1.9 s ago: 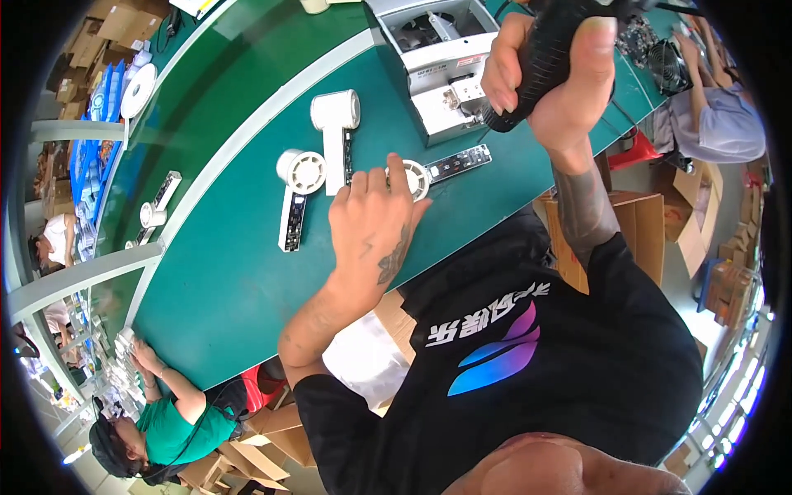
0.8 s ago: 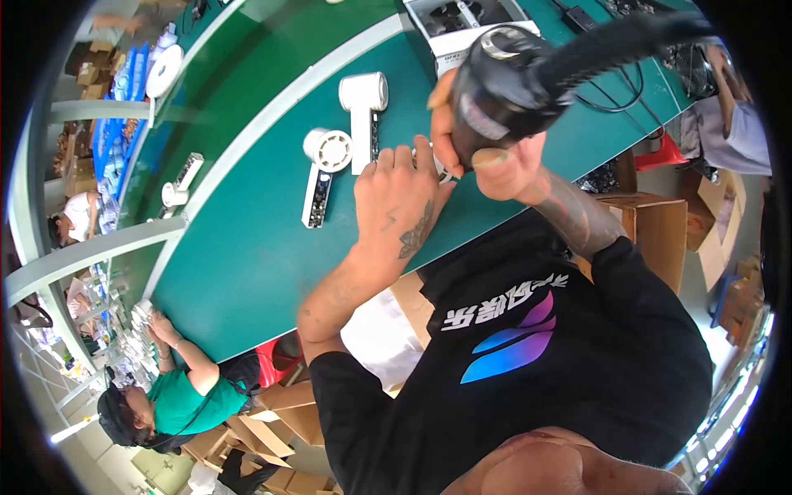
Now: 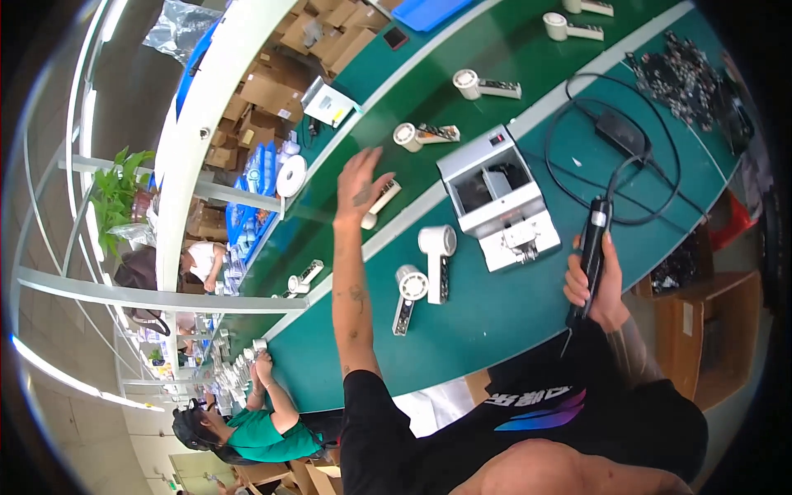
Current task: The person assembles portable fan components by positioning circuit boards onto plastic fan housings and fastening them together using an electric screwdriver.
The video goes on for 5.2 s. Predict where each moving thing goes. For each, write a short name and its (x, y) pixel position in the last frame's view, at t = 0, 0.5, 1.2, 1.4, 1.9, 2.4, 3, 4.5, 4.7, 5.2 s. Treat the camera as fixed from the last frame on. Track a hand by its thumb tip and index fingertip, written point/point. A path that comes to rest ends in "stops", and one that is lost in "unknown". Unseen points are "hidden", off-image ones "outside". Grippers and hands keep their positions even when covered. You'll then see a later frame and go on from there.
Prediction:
black electric screwdriver: (590, 262) (590, 253) (588, 258) (606, 237) (551, 310) (557, 312) (546, 323) (545, 298) (583, 271) (494, 247)
white fan housing with circuit board: (424, 135) (434, 136) (416, 153) (425, 265) (515, 323) (517, 324) (508, 326) (503, 329) (505, 326) (520, 310)
left hand: (393, 179)/(381, 155) (429, 148)/(431, 136) (408, 169)/(404, 159) (422, 279)/(417, 260) (518, 337)/(517, 317) (523, 335)/(524, 321) (524, 335)/(521, 323) (503, 348)/(506, 322) (498, 335)/(504, 318) (512, 317)/(522, 302)
right hand: (608, 231)/(578, 243) (604, 233)/(574, 246) (595, 242)/(570, 241) (588, 235)/(596, 218) (543, 334)/(546, 295) (545, 334)/(550, 293) (547, 336)/(538, 297) (536, 320)/(549, 283) (580, 291)/(576, 257) (471, 211)/(482, 195)

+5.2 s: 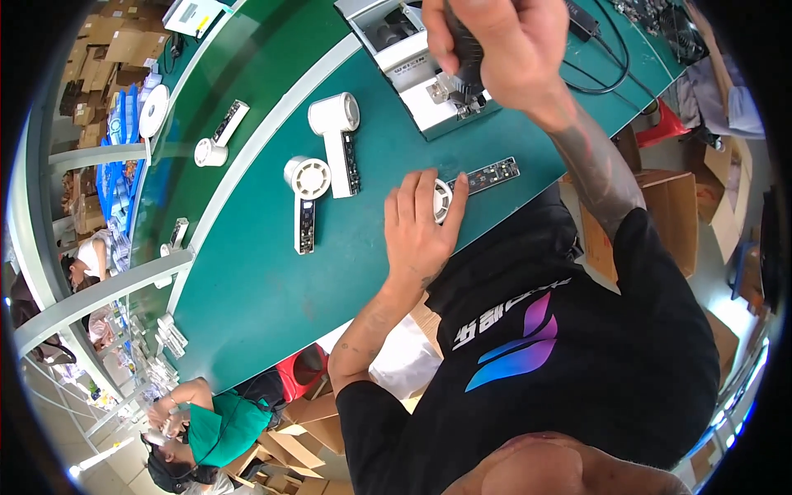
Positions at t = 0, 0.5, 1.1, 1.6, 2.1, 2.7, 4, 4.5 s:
black electric screwdriver: (468, 43) (550, 54) (516, 53) (530, 56) (572, 26) (532, 62) (460, 49) (434, 77)
white fan housing with circuit board: (468, 184) (445, 189) (447, 189) (447, 187) (447, 187) (447, 186) (456, 172) (447, 182)
left hand: (448, 201)/(462, 177) (429, 211)/(435, 185) (421, 217)/(439, 182) (429, 213)/(440, 178) (423, 216)/(442, 178) (422, 216)/(441, 178) (457, 186)/(390, 146) (459, 187)/(389, 147)
right hand: outside (595, 49)/(509, 61) (503, 39)/(469, 28) (536, 92)/(466, 46) unknown

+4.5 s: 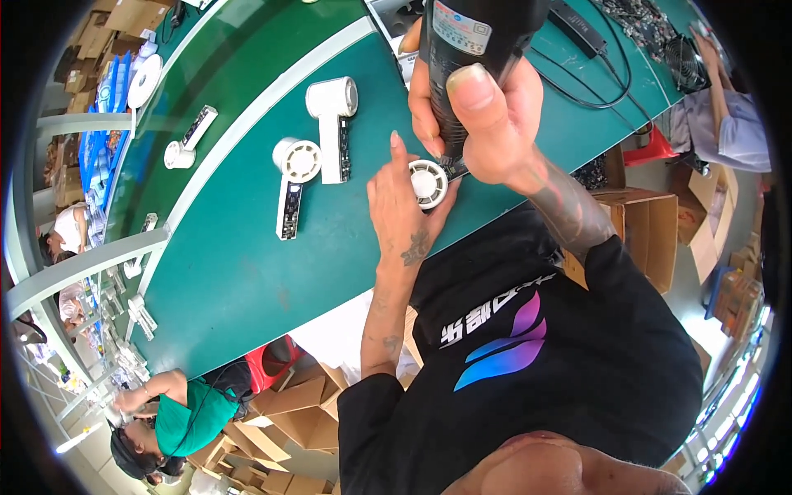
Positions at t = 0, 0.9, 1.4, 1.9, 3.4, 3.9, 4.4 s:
black electric screwdriver: (468, 62) (480, 53) (466, 56) (525, 12) (607, 15) (528, 45) (500, 75)
white fan housing with circuit board: (443, 177) (446, 165) (439, 172) (458, 165) (459, 167) (453, 170) (437, 180)
right hand: (477, 83)/(412, 51) (477, 35)/(425, 31) (457, 100)/(397, 56) outside unknown

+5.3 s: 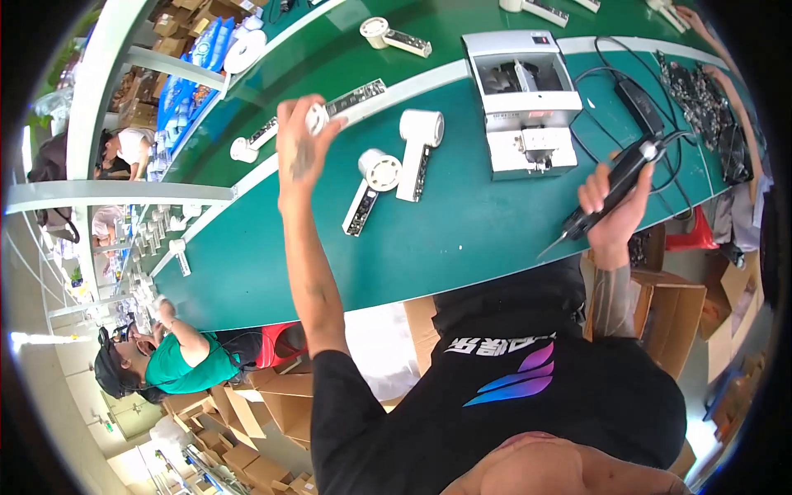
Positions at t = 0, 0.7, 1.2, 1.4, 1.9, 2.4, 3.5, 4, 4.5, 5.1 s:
black electric screwdriver: (613, 188) (644, 211) (610, 86) (579, 91) (682, 125) (566, 99) (595, 138) (598, 145) (584, 95) (596, 137)
white fan housing with circuit board: (394, 37) (373, 46) (480, 211) (482, 224) (493, 216) (495, 213) stops
left hand: (344, 123)/(324, 102) (354, 56)/(362, 31) (442, 238)/(442, 200) (460, 245)/(456, 217) (492, 229)/(500, 212) (492, 227)/(491, 210) stops
right hand: (649, 168)/(610, 153) (668, 198)/(636, 167) (588, 110)/(579, 71) (576, 112)/(549, 80) (731, 201)/(636, 94) (564, 121)/(539, 66) (582, 173)/(561, 122) (587, 181)/(559, 128) (581, 101)/(567, 47) (596, 172)/(568, 102)

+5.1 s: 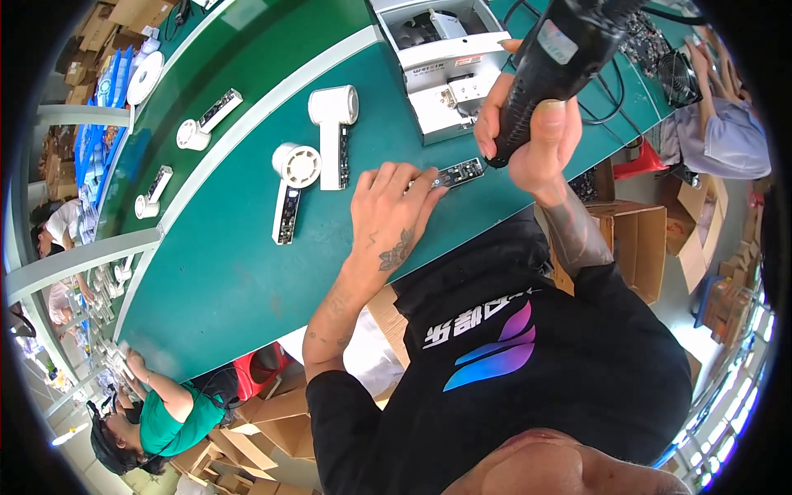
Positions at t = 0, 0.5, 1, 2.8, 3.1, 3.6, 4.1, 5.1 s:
black electric screwdriver: (548, 72) (572, 115) (559, 36) (535, 34) (516, 53) (474, 84) (493, 100) (663, 87)
white fan housing with circuit board: (441, 178) (441, 177) (447, 172) (442, 178) (442, 178) (429, 184) (425, 186) (441, 177)
left hand: (438, 191)/(433, 175) (438, 191)/(433, 174) (455, 185)/(445, 159) (433, 192)/(419, 144) (433, 194)/(416, 145) (433, 196)/(420, 144) stops
right hand: (561, 109)/(504, 41) (563, 170)/(516, 73) (606, 61)/(500, 30) (583, 38)/outside (547, 66)/(461, 40) (493, 114)/(421, 63) (496, 171)/(421, 85) (712, 167)/(650, 74)

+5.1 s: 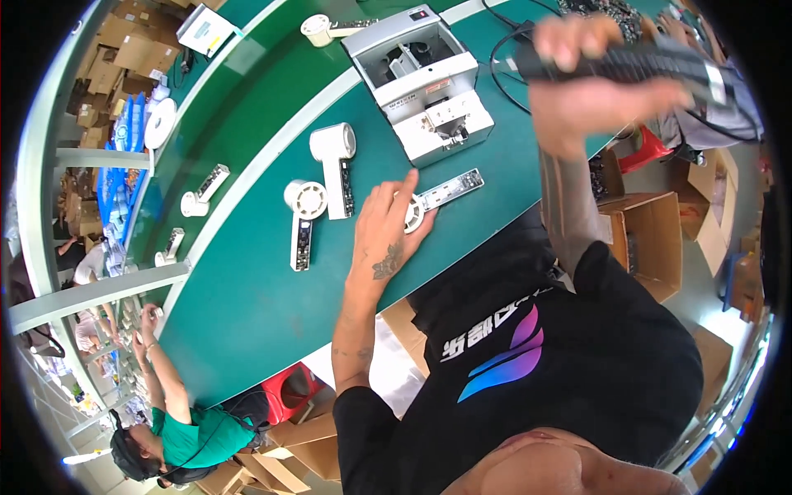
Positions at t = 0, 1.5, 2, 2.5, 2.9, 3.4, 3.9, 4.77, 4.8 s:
black electric screwdriver: (619, 67) (550, 138) (546, 33) (466, 50) (488, 68) (499, 74) (511, 88) (545, 49) (532, 47)
white fan housing with circuit board: (437, 197) (245, 129) stops
white fan housing with circuit board: (334, 28) (245, 73) (425, 197) (428, 196) (428, 197) (433, 192) (451, 185) stops
left hand: (429, 214)/(416, 172) (250, 91)/(230, 63) (427, 210)/(452, 175) (430, 207)/(447, 173) (429, 205)/(450, 170) (453, 197)/(445, 173) (453, 196)/(447, 182) stops
right hand: (689, 134)/(601, 58) (570, 107)/(532, 114) (618, 70)/outside (500, 67)/(425, 41) (534, 79)/(450, 50) (540, 87)/(456, 52) (556, 122)/(455, 75) (642, 89)/(495, 65) (620, 74)/(473, 70)

